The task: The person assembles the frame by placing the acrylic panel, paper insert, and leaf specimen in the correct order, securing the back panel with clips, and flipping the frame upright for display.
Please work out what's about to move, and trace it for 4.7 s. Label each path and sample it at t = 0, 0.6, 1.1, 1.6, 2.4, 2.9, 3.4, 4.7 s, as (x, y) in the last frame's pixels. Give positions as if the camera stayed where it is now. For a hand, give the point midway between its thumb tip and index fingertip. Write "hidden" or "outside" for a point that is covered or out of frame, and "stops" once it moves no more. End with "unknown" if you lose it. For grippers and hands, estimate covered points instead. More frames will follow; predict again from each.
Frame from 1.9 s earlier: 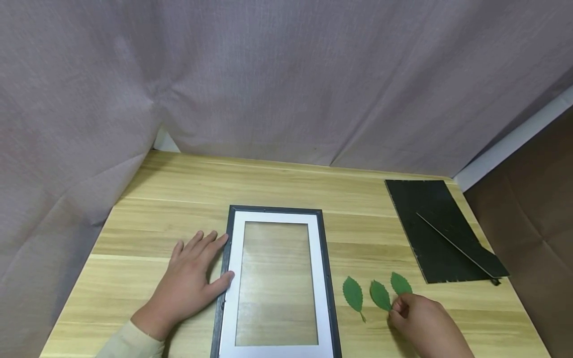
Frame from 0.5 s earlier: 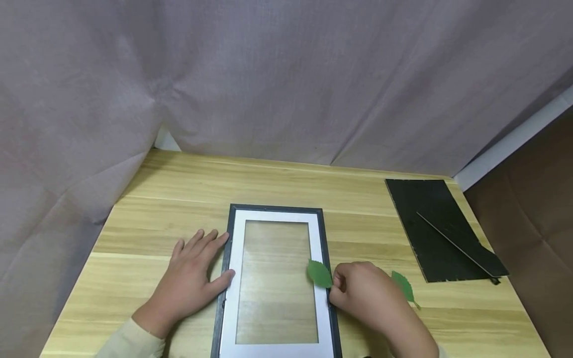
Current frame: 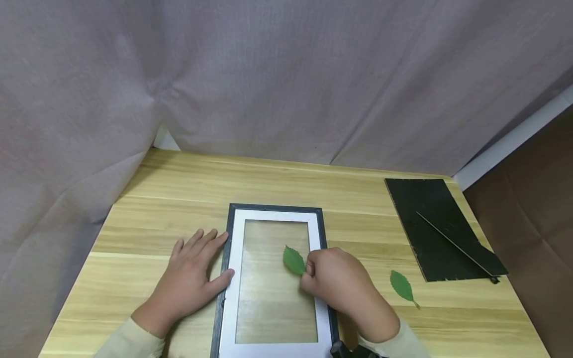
green leaf: (294, 262) (274, 251) (266, 248) stops
right hand: (323, 277) (300, 268) (286, 267) (283, 267) (295, 260) (329, 250) (378, 256) (425, 301)

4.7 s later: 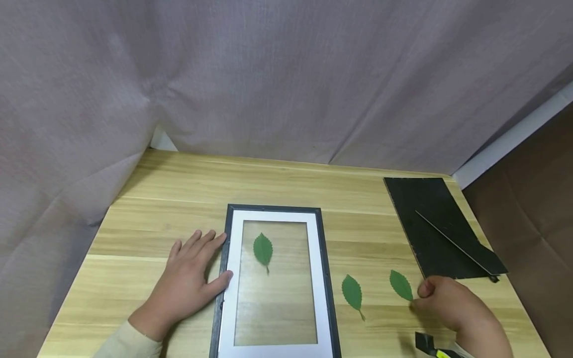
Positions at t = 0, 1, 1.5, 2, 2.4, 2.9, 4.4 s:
green leaf: (401, 285) (401, 284) (399, 279) (375, 267) (342, 259) (308, 251) (291, 245)
right hand: (424, 300) (420, 300) (420, 294) (400, 284) (368, 279) (333, 272) (309, 263)

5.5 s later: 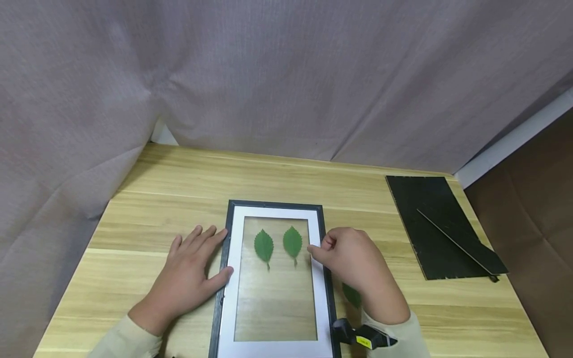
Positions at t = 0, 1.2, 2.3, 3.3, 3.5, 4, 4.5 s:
green leaf: (351, 294) (351, 287) (349, 289) (349, 279) (351, 281) (351, 282) (350, 277)
right hand: (328, 253) (362, 299) (371, 301) (373, 290) (373, 293) (372, 295) (371, 291)

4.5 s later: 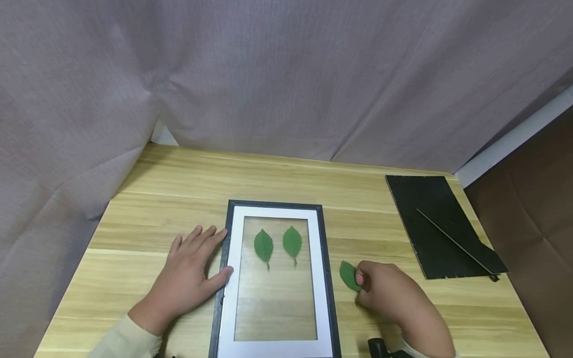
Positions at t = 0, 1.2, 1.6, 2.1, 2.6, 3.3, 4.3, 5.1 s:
green leaf: (350, 276) (293, 285) (288, 283) stops
right hand: (371, 290) (319, 296) (312, 293) (309, 294) (307, 295) (329, 270) (414, 238) (480, 227)

